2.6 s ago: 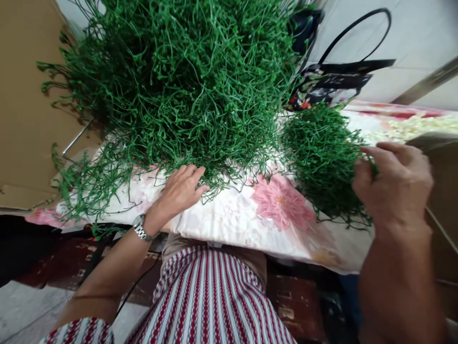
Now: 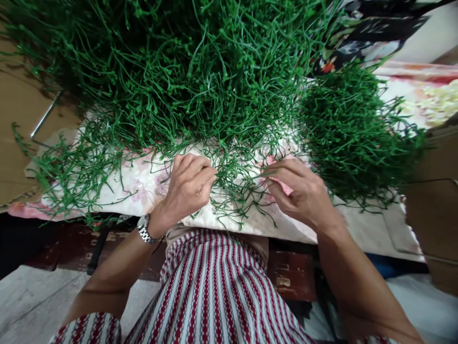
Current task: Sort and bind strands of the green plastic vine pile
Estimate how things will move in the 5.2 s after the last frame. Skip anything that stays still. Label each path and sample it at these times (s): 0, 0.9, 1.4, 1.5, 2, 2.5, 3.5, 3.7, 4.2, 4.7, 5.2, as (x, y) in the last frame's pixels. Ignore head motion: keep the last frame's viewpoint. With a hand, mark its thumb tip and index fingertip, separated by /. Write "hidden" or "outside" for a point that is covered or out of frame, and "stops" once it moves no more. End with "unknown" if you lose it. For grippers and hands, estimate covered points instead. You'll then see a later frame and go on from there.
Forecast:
loose bunch of green plastic vine strands: (235, 185) (235, 181) (231, 183) (226, 188) (214, 189) (227, 188) (220, 192) (215, 192) (215, 195) (209, 189) (231, 201)
small bundle of green plastic vine: hidden hidden hidden hidden hidden hidden (242, 202) (242, 206) (242, 209) (260, 198) (281, 185)
left hand: (212, 175)/(216, 177) (211, 175)/(219, 156) (216, 163)/(220, 165) (209, 157)/(216, 159) (204, 168)/(205, 169) (219, 180)/(215, 152) (236, 201)/(239, 205) (235, 200)/(241, 206) (237, 204)/(237, 212) (224, 217)/(225, 227) (231, 193)/(235, 195)
right hand: (273, 181)/(263, 180) (262, 169)/(262, 171) (251, 182)/(251, 178) (247, 186)/(244, 177) (240, 212)/(228, 199) (222, 239)/(205, 225) (245, 204)/(239, 195) (237, 211)/(232, 192) (243, 207)/(249, 215) (251, 220)/(252, 225) (275, 187)/(268, 194)

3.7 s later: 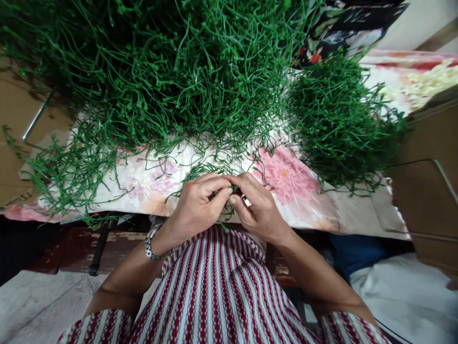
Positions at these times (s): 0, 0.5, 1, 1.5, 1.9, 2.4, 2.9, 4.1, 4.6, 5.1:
loose bunch of green plastic vine strands: (208, 182) (208, 185) (202, 180) (224, 190) (207, 180) (203, 176) stops
small bundle of green plastic vine: (233, 193) (235, 197) (251, 185) (269, 171) (236, 178) (231, 181) (232, 184) (228, 196) (233, 182) (227, 191)
left hand: (227, 188)/(233, 194) (229, 193)/(230, 200) (218, 206)/(220, 215) (223, 182)/(227, 183) (222, 188)/(227, 181) (224, 184)/(230, 176) (224, 184)/(226, 191) (221, 198)/(207, 206) (229, 180)/(213, 194) (221, 191)/(213, 201)
right hand: (229, 198)/(224, 180) (236, 195)/(241, 202) (245, 208)/(246, 212) (264, 172)/(258, 180) (238, 179)/(237, 184) (233, 184)/(231, 188) (231, 187)/(230, 189) (243, 198)/(248, 207) (226, 189)/(227, 183) (227, 193)/(232, 195)

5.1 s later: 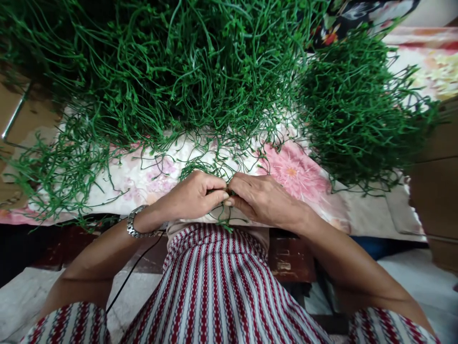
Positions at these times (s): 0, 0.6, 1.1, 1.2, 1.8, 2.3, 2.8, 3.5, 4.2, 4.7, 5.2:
loose bunch of green plastic vine strands: (206, 176) (210, 199) (209, 187) (210, 186) (211, 183) (212, 187) (208, 179) stops
small bundle of green plastic vine: (230, 194) (268, 193) (321, 180) (267, 196) (243, 183) (296, 172) (235, 183) (237, 187) (234, 198) (239, 187) (244, 175)
left hand: (223, 194)/(215, 206) (220, 193)/(211, 205) (220, 168)/(223, 159) (221, 169)/(224, 158) (230, 180)/(234, 175) (222, 182)/(225, 187) (220, 185)/(221, 194) (230, 189)/(239, 180) (225, 197)/(219, 205) (222, 205)/(209, 214) (229, 181)/(234, 185)
right hand: (230, 197)/(235, 198) (248, 198)/(259, 202) (292, 177)/(282, 169) (250, 189)/(247, 176) (237, 179)/(235, 179) (266, 171)/(261, 166) (235, 188)/(232, 183) (235, 185)/(234, 186) (238, 199)/(241, 205) (254, 212)/(254, 220) (243, 179)/(237, 175)

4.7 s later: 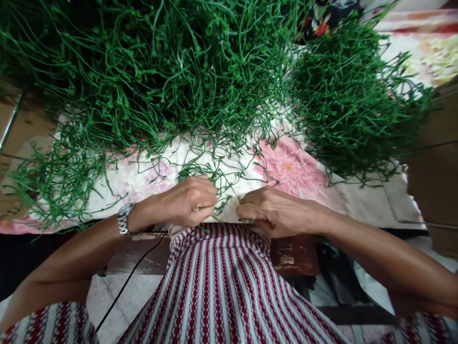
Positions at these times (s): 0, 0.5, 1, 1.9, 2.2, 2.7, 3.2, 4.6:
loose bunch of green plastic vine strands: (202, 178) (202, 178) (202, 178) (202, 178) (213, 183) (206, 186) (205, 194) (182, 203)
small bundle of green plastic vine: (234, 186) (237, 174) (233, 191) (419, 201) hidden hidden hidden hidden
left hand: (218, 204)/(206, 214) (223, 181)/(228, 184) (216, 188)/(222, 190) (202, 212)/(223, 225) (222, 196)/(235, 202) (218, 203)/(225, 207) (219, 199)/(221, 178) (195, 260)/(200, 282)
right hand: (251, 209)/(251, 217) (237, 177)/(231, 174) (222, 197)/(229, 196) (383, 215)/(357, 225) (457, 40)/outside (233, 194)/(221, 159) (240, 172)/(231, 171) (242, 260)/(248, 271)

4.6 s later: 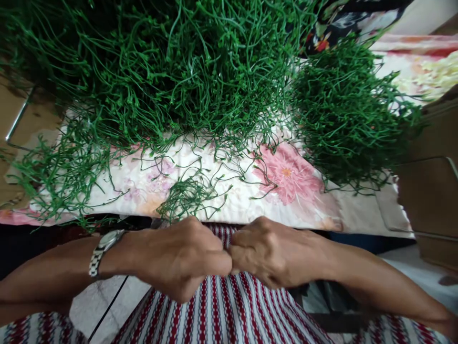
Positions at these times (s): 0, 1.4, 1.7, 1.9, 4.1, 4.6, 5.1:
loose bunch of green plastic vine strands: (188, 198) (188, 198) (188, 198) (188, 198) (151, 195) (183, 194) (204, 196)
folded green plastic vine strand: hidden (237, 191) (234, 196) (236, 219) hidden hidden hidden
branched green plastic vine strand: hidden hidden hidden hidden hidden (212, 168) (222, 167)
left hand: (195, 255)/(200, 276) (232, 189)/(227, 185) (223, 192)/(221, 193) (221, 216)/(217, 228) (117, 92)/(130, 122) (166, 153)/(174, 141) (203, 174)/(203, 171)
right hand: (241, 257)/(245, 268) (228, 192)/(227, 187) (229, 195)/(229, 196) (240, 222)/(243, 233) (222, 182)/(213, 150) (210, 172)/(212, 177) (219, 170)/(213, 169)

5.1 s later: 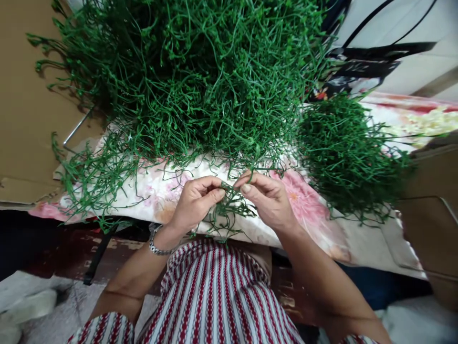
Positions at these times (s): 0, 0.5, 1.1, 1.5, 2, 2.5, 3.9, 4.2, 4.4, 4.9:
loose bunch of green plastic vine strands: (225, 208) (221, 218) (216, 234) (216, 232) hidden hidden (213, 217) (211, 214) (212, 218) (213, 230)
branched green plastic vine strand: (242, 185) (250, 194) (255, 229) (254, 232) (275, 244) (273, 242) hidden hidden hidden hidden
long green plastic vine strand: hidden hidden hidden hidden hidden hidden (250, 200) (248, 194) (251, 188) (264, 210)
left hand: (225, 189)/(225, 187) (225, 201)/(224, 202) (224, 211)/(221, 213) (225, 212)/(228, 214) (223, 214)/(226, 220) (231, 203)/(232, 210) (229, 193)/(230, 194) (228, 187)/(228, 186) (231, 188)/(230, 188) (237, 206)/(239, 200)
right hand: (240, 187)/(234, 186) (234, 206)/(226, 202) (232, 213)/(226, 193) (230, 214)/(226, 205) (236, 214)/(237, 212) (241, 210)/(244, 213) unknown

